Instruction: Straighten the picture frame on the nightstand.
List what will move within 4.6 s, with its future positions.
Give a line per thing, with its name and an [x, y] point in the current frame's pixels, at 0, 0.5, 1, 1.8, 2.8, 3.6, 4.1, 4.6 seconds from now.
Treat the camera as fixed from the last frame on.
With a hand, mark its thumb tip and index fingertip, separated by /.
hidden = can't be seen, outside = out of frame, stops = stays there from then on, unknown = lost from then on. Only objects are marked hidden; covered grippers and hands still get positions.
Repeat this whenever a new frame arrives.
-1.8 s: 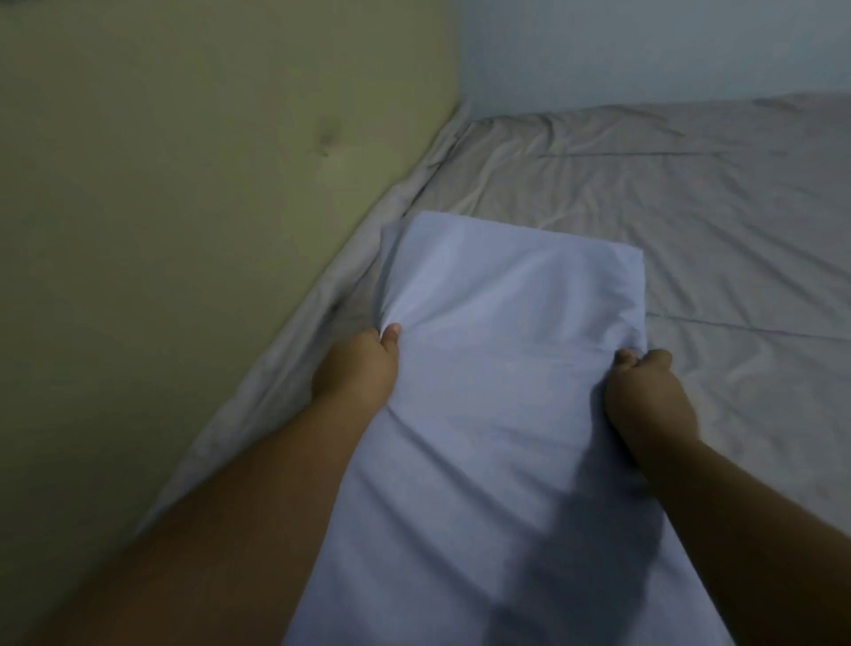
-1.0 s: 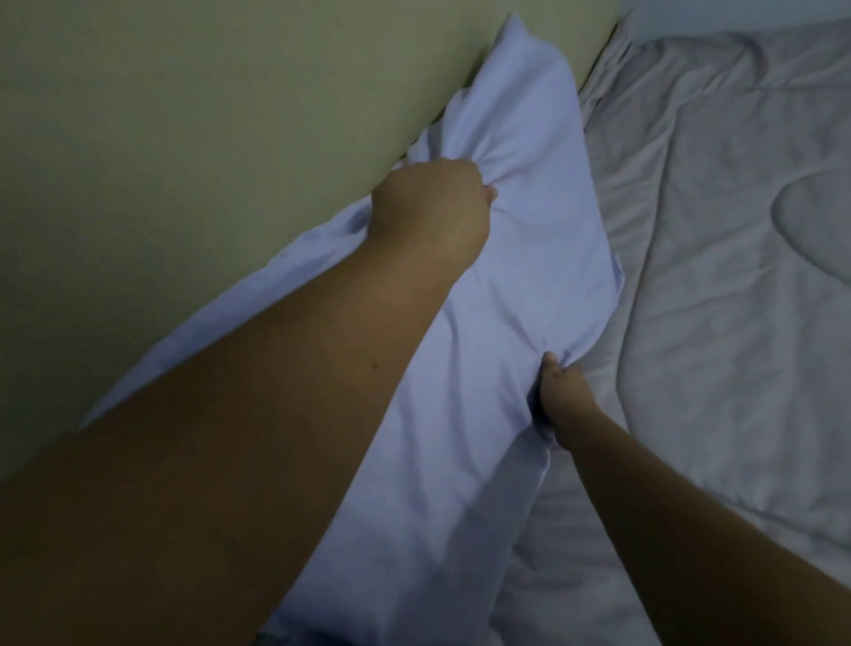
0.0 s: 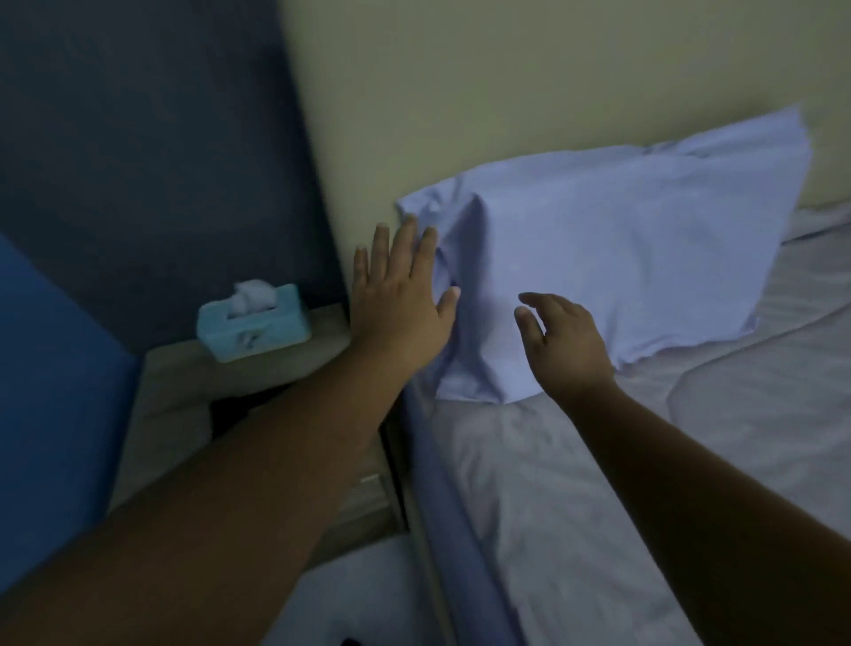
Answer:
picture frame with black back: [246, 410] [246, 410] [246, 410] [246, 410] [267, 448] [268, 446] [263, 452] [248, 452]
left hand: [451, 286]/[427, 221] [108, 380]/[54, 357] [51, 396]/outside [137, 486]/[81, 514] [240, 480]/[203, 508] [230, 494]/[230, 497] [233, 495]/[198, 527] [201, 507]/[176, 522]
right hand: [521, 309]/[524, 301] [206, 356]/[217, 336] [83, 379]/[112, 372] [134, 468]/[131, 467] [258, 447]/[220, 461] [268, 448]/[226, 464] [256, 461]/[215, 473] [240, 460]/[201, 469]

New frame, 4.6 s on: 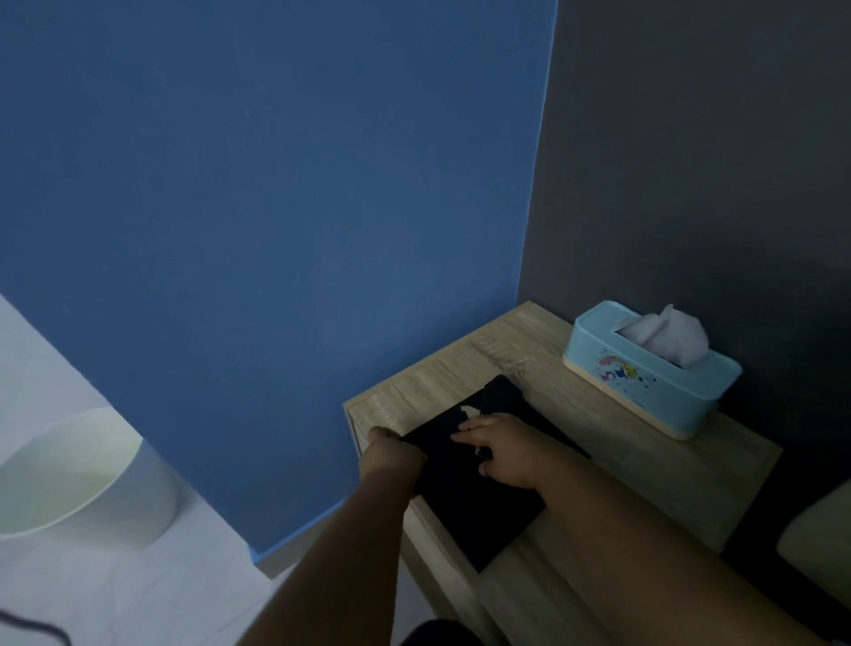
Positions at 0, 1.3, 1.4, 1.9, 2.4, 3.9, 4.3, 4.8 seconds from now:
picture frame with black back: [489, 469] [471, 373] [469, 373] [458, 368] [459, 369] [491, 359] [509, 386] [527, 404]
left hand: [417, 456]/[398, 442] [466, 392]/[462, 353] [454, 387]/[453, 350] [414, 367]/[410, 318] [410, 365]/[408, 318] [501, 373]/[485, 298] [469, 313]/[452, 309] [482, 319]/[481, 321]
right hand: [478, 464]/[450, 428] [437, 303]/[454, 318] [444, 301]/[456, 314] [463, 400]/[475, 358] [472, 400]/[484, 353] [545, 313]/[525, 316] [593, 319]/[579, 318] [618, 345]/[610, 340]

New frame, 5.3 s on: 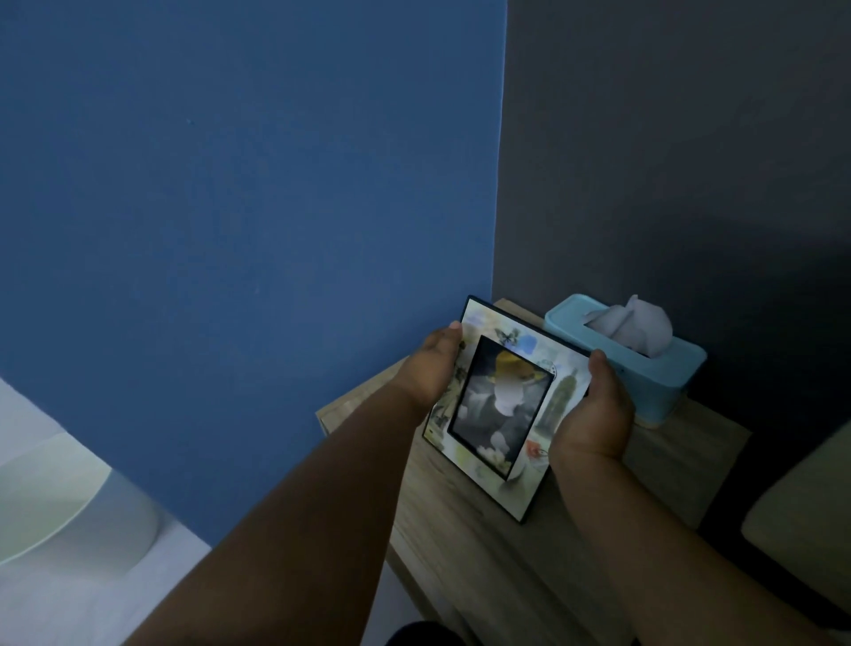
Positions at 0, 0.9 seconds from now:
left hand: [456, 319]/[452, 320] [473, 313]/[458, 305]
right hand: [588, 355]/[575, 344] [601, 338]/[588, 336]

